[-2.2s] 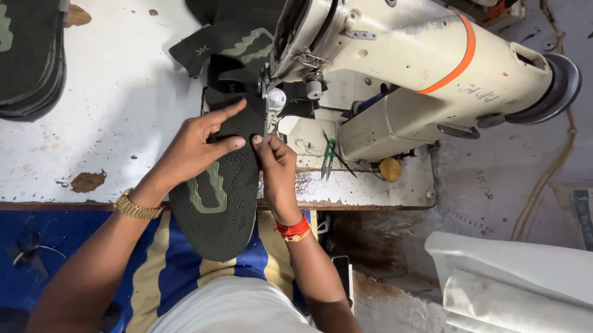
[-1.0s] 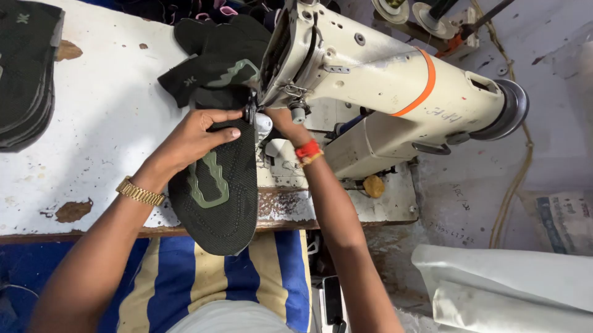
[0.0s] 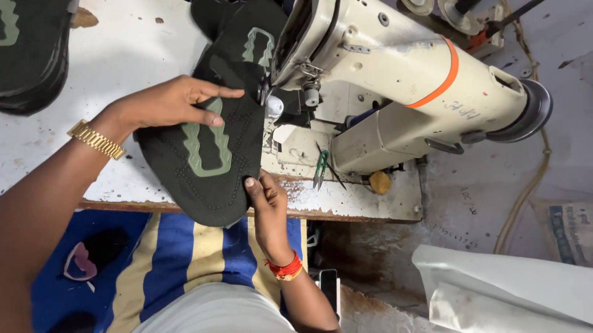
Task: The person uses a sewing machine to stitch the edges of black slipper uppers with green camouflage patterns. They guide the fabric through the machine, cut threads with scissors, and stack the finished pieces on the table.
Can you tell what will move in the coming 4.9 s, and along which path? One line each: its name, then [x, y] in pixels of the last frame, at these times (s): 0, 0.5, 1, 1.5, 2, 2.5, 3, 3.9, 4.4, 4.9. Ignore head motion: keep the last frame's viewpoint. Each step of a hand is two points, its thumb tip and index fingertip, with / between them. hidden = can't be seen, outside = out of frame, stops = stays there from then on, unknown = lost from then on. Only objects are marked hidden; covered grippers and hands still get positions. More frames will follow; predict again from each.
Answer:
black slipper upper with green pattern: [209, 143] [211, 104] [208, 75] [198, 63] [171, 123] [197, 135] [202, 95] [214, 43] [213, 37] [204, 26]
left hand: [222, 126]/[242, 94] [222, 85]/[222, 61] [218, 54]/[233, 26] [198, 44]/[202, 11] [162, 131]/[150, 88] [215, 167]/[184, 116] [235, 133]/[211, 74] [242, 73]/[217, 19] [240, 58]/[213, 8] [241, 57]/outside
right hand: [249, 180]/[240, 173] [249, 147]/[241, 140] [254, 128]/[245, 128] [251, 119]/[246, 126] [253, 124]/[250, 122] [250, 153]/[246, 148] [252, 141]/[247, 154] [422, 157]/[448, 135] [403, 164]/[430, 148] [517, 142]/[528, 128]

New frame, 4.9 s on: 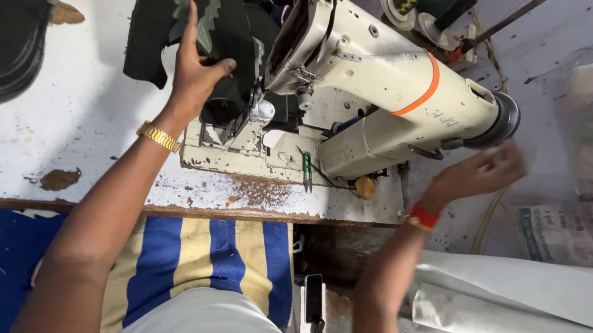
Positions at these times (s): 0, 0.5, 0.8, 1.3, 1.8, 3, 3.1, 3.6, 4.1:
black slipper upper with green pattern: [196, 35] [153, 36] [123, 38] [105, 38] [76, 103] [98, 71] [115, 58] [224, 69] [233, 77]
black slipper upper with green pattern: [17, 32] [17, 32] [17, 32] [17, 32] [17, 32] [17, 32] [17, 32] [17, 32] outside
sewing machine handwheel: [502, 120] [506, 125] [502, 122] [505, 123] [494, 133] hidden hidden [507, 126] hidden
left hand: [232, 67]/[195, 9] [209, 61]/[151, 12] [179, 71]/[113, 24] [142, 71]/[61, 23] [91, 79]/[111, 84] [162, 67]/[183, 86] [184, 56]/[192, 57] [237, 83]/[217, 56] [38, 101]/outside
right hand: [492, 155]/[502, 142] [502, 148]/[498, 133] [504, 147]/[489, 132] [508, 144]/[496, 129] [501, 148]/[499, 130] unknown

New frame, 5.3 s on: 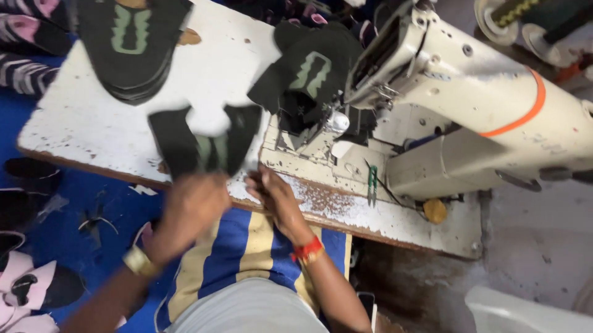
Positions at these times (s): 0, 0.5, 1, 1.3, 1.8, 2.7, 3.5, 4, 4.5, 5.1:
black slipper upper with green pattern: [208, 153] [264, 188] [278, 183] [276, 175] [277, 160] [278, 148] [268, 145] [264, 143] [243, 134] [245, 141]
left hand: [222, 187]/[221, 182] [280, 168]/[264, 120] [304, 147]/[310, 113] [304, 139]/[310, 106] [306, 137]/[315, 105] [313, 120]/[319, 106] [312, 113]/[323, 94] [311, 109]/[322, 88] [285, 117]/[290, 70] [291, 202]/[294, 179]
right hand: [263, 179]/[256, 169] [284, 179]/[280, 171] [311, 158]/[305, 168] [313, 148]/[313, 166] [314, 138]/[304, 140] [335, 103]/[337, 89] [588, 182]/[592, 169] outside outside [345, 120]/[332, 125]

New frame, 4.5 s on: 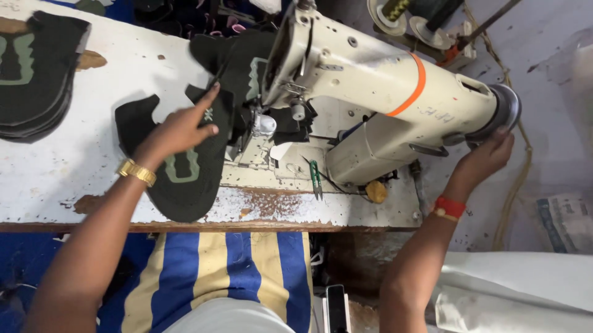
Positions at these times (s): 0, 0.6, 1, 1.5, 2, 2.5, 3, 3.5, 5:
silver bobbin cover cap: [266, 124] [266, 124] hidden hidden hidden [285, 129] hidden hidden [290, 192]
left hand: [217, 132]/[213, 88] [241, 213]/[238, 191] [242, 208]/[238, 189] [247, 210]/[242, 189] [245, 212]/[243, 191] [245, 214]/[243, 193] [246, 212]/[244, 190] [246, 210]/[243, 189] [244, 213]/[238, 197]
right hand: [501, 129]/[498, 125] [274, 126]/[266, 133] [274, 124]/[262, 123] [286, 126]/[283, 119] [284, 135]/[273, 124] [284, 130]/[281, 127] [271, 125]/[270, 125] [258, 132]/[264, 128] [394, 169]/[389, 177]

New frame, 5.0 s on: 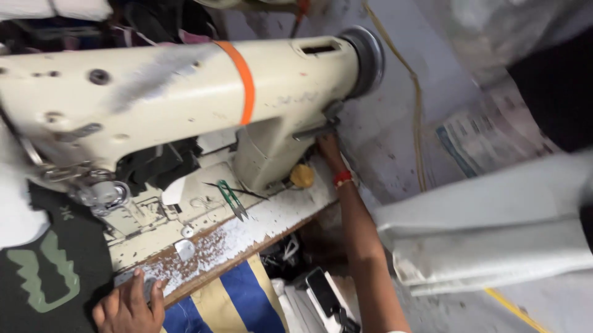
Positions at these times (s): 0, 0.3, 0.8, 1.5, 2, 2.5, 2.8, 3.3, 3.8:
small metal bobbin: [187, 231] [187, 231] [187, 231] [187, 231] [187, 231] [206, 228] hidden hidden hidden
left hand: [156, 280]/[137, 270] [160, 287]/[145, 278] [157, 284]/[139, 275] [221, 261]/[231, 270] [152, 272]/[126, 303] [142, 269]/[120, 298] [148, 270]/[127, 299] stops
right hand: [319, 129]/[319, 139] [314, 136]/[315, 128] [317, 127]/[314, 129] [234, 281]/[245, 259] [211, 231]/[202, 216] [217, 233]/[209, 219] [327, 147]/[323, 140] [308, 119]/[305, 115] [303, 130]/[307, 121]

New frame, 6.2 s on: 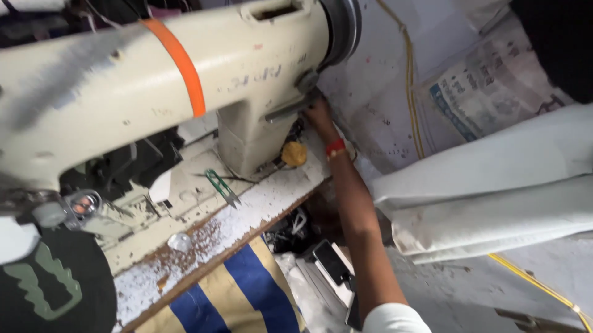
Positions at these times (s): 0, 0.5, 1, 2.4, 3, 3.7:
right hand: [300, 106]/[300, 99] [308, 116]/[308, 116] [302, 107]/[303, 99] [307, 126]/[304, 120] [302, 118]/[301, 115] [308, 127]/[304, 127]

